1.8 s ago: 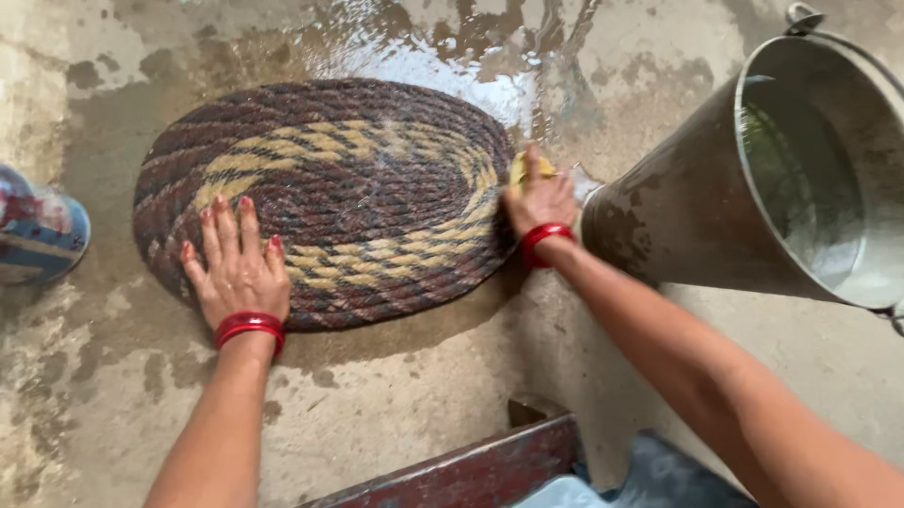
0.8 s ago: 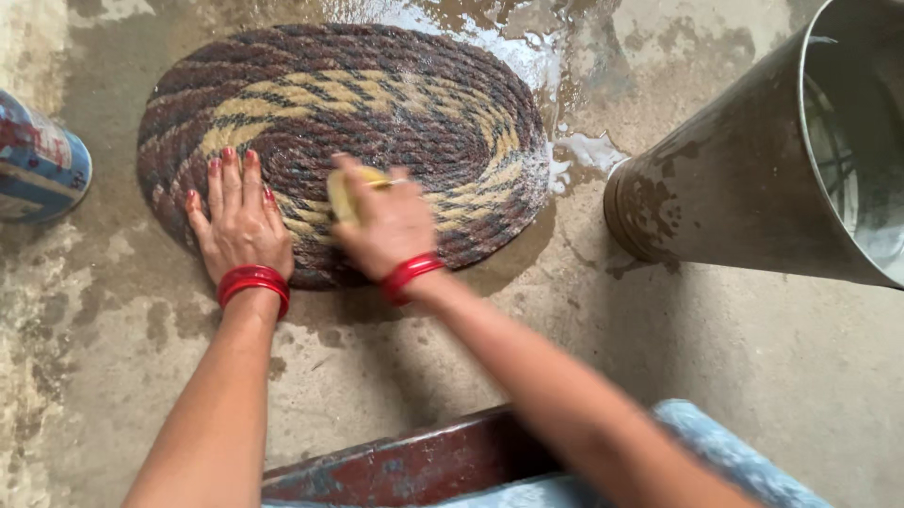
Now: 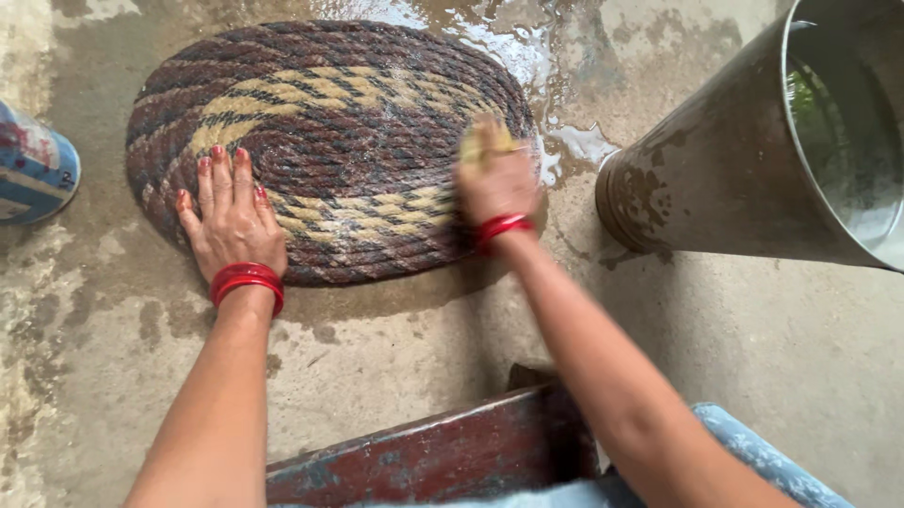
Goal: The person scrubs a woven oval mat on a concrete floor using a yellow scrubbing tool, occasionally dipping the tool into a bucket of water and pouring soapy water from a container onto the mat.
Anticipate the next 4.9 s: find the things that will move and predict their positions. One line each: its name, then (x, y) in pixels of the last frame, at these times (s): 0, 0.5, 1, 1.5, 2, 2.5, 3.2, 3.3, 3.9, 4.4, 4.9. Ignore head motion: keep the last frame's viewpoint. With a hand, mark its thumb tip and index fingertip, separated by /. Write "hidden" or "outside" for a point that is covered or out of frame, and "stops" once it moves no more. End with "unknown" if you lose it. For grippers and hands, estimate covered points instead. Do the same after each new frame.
yellow scrub brush: (487, 150) (355, 194) (347, 199) (474, 150) (534, 158) (478, 174) (507, 155) (490, 160) (514, 157) (472, 163) (415, 171)
left hand: (258, 190)/(240, 148) (259, 188)/(241, 148) (263, 190)/(245, 147) (266, 187)/(248, 146) (263, 187)/(245, 145) (261, 189)/(241, 148) (266, 190)/(245, 148) (264, 189)/(246, 150) (269, 193)/(250, 153) (266, 196)/(248, 155) (266, 187)/(206, 157)
right hand: (471, 130)/(471, 154) (353, 210)/(362, 179) (351, 184)/(360, 178) (459, 132)/(470, 159) (503, 129)/(514, 139) (460, 168)/(469, 148) (481, 144)/(490, 159) (467, 146)/(482, 136) (492, 131)/(503, 154) (448, 159)/(458, 144) (397, 193)/(431, 147)

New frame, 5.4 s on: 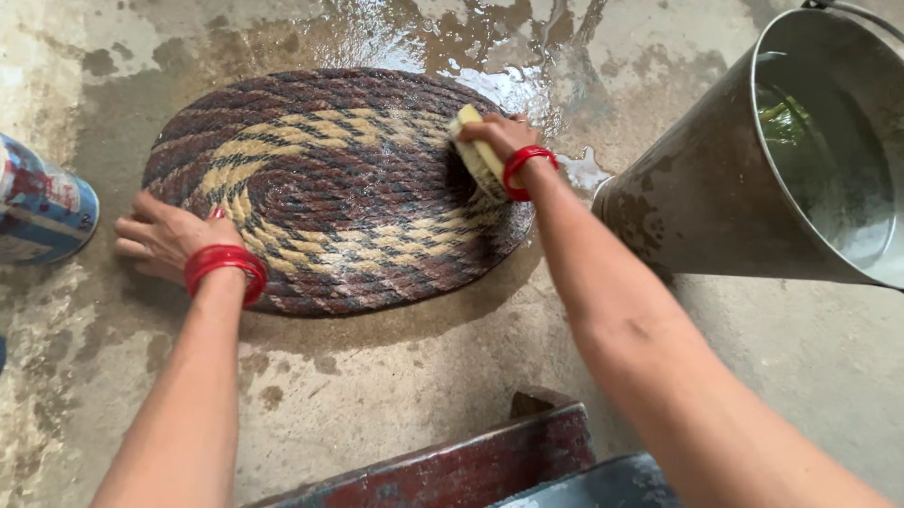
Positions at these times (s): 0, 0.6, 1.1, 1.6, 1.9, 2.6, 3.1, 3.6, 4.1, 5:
yellow scrub brush: (482, 148) (549, 220) (362, 274) (370, 225) (446, 150) (478, 159) (484, 165) (489, 171) (468, 197) (418, 251)
woven oval mat: (339, 190) (377, 261) (344, 254) stops
left hand: (218, 220)/(143, 204) (219, 250)/(190, 224) (321, 236)/(291, 195) (321, 237)/(290, 196) (320, 237)/(292, 195) (314, 236)/(285, 192) stops
right hand: (464, 143)/(477, 134) (530, 194)/(529, 196) (354, 288)/(351, 226) (352, 224)/(356, 197) (411, 158)/(418, 142) (453, 175)/(460, 139) (453, 178)/(457, 137) (456, 185)/(465, 159) (448, 206)/(454, 186) (404, 248)/(405, 222)

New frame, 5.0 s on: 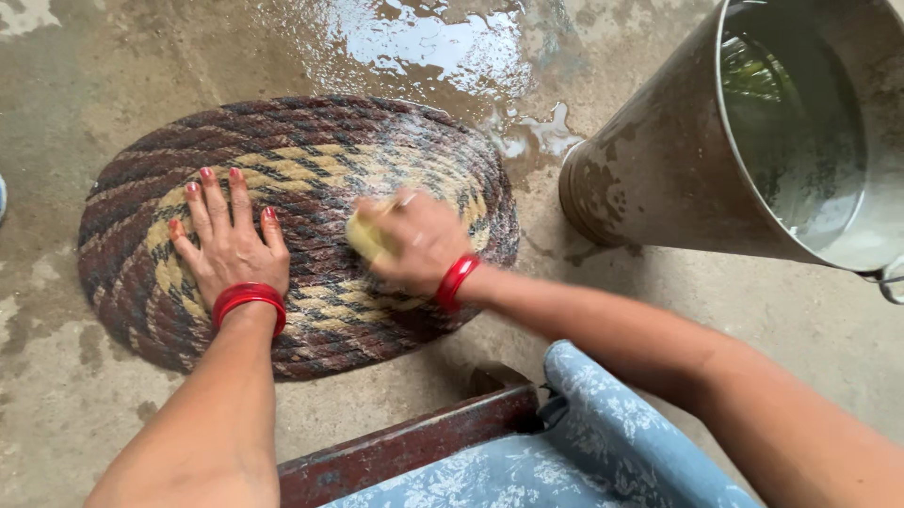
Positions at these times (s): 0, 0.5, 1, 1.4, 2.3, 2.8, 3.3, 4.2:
yellow scrub brush: (376, 236) (403, 202) (451, 158) (458, 167) (471, 247) (474, 225) (481, 201) (467, 166)
left hand: (267, 214)/(230, 168) (267, 212)/(230, 168) (266, 212)/(229, 166) (315, 225)/(314, 175) (373, 222)/(348, 167) stops
right hand: (360, 233)/(361, 204) (390, 197)/(394, 178) (431, 149)/(444, 154) (441, 181)/(448, 164) (460, 251)/(453, 204) (460, 233)/(455, 186) (469, 215)/(471, 163) (451, 183)/(449, 131)

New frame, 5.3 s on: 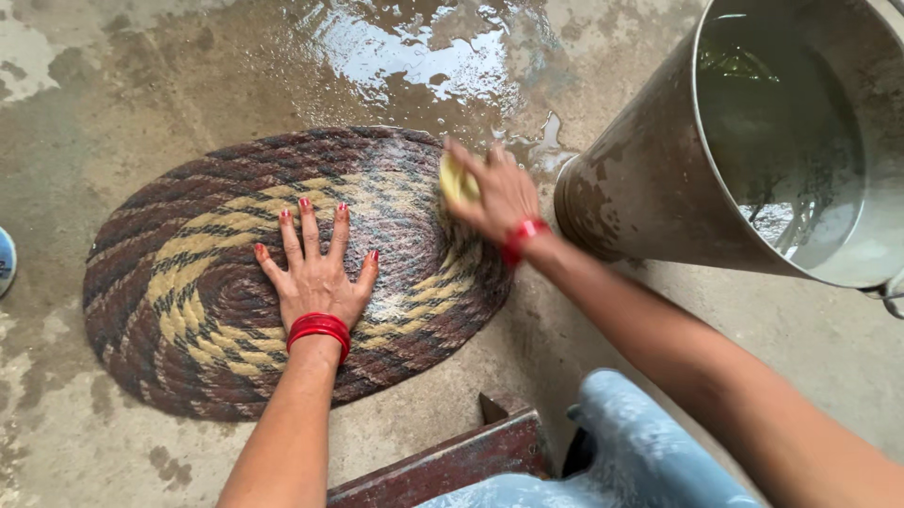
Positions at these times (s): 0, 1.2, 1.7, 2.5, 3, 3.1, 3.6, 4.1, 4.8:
yellow scrub brush: (462, 179) (460, 133) (457, 163) (391, 141) (357, 136) (406, 130) (338, 142) (184, 176) (260, 163)
left hand: (373, 256)/(343, 205) (374, 257)/(342, 206) (375, 255)/(345, 203) (219, 259)/(173, 213) (225, 260)/(164, 219) (228, 261)/(166, 221) (222, 264)/(162, 224) (226, 267)/(162, 225) (231, 263)/(168, 222)
right hand: (444, 203)/(445, 154) (446, 156)/(457, 101) (438, 187)/(443, 128) (364, 163)/(404, 107) (339, 137)/(358, 127) (362, 132)/(387, 120) (323, 155)/(341, 126) (194, 197)/(208, 134) (259, 179)/(262, 128)

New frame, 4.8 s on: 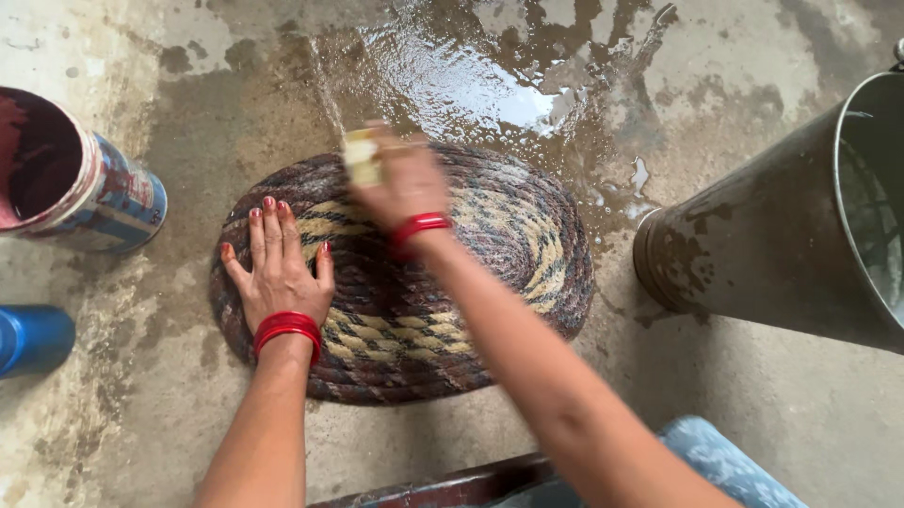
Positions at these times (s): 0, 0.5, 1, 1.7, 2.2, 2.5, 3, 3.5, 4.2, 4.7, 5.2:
yellow scrub brush: (367, 159) (288, 183) (320, 206) (372, 247) (372, 259) (356, 180) (377, 263) (383, 194) (368, 181) (376, 185) (394, 278)
left hand: (323, 247)/(278, 201) (320, 249)/(273, 201) (277, 208)/(256, 201) (383, 277)/(367, 197) (381, 295)/(372, 216) (363, 212)/(346, 146) (386, 294)/(367, 212) (397, 228)/(367, 159) (389, 213)/(335, 143) (390, 219)/(359, 150) (403, 309)/(381, 229)
right hand: (363, 174)/(374, 129) (271, 200)/(307, 142) (426, 202)/(433, 159) (420, 204)/(426, 161) (419, 208)/(427, 165) (418, 210)/(425, 165) (418, 210)/(426, 167) (420, 208)/(426, 166) (429, 208)/(428, 166) stops

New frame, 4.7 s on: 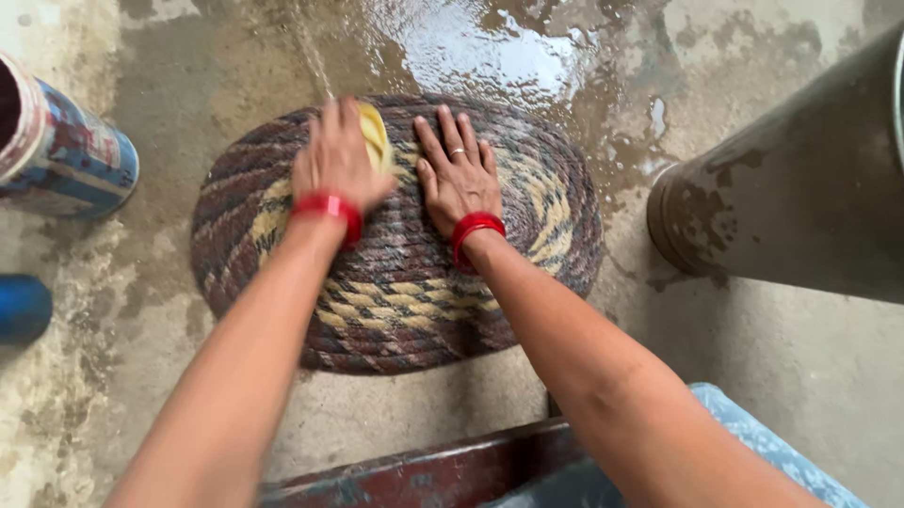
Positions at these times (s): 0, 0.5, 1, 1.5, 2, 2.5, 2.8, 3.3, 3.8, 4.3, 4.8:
yellow scrub brush: (363, 140) (381, 238) (325, 141) (276, 133) (272, 236) (263, 187) (266, 202) (263, 205) (255, 101) (268, 178) (280, 245)
left hand: (379, 177)/(345, 102) (392, 270)/(368, 186) (341, 179)/(297, 97) (312, 175)/(268, 89) (296, 267)/(255, 179) (291, 225)/(244, 142) (289, 240)/(249, 156) (286, 247)/(248, 159) (290, 141)/(238, 63) (293, 221)/(258, 132) (301, 274)/(267, 185)
right hand: (421, 162)/(419, 116) (417, 161)/(415, 115) (418, 159)/(416, 114) (403, 163)/(431, 111) (399, 166)/(429, 116) (400, 168)/(429, 118) (403, 167)/(432, 117) (398, 167)/(428, 117) stops

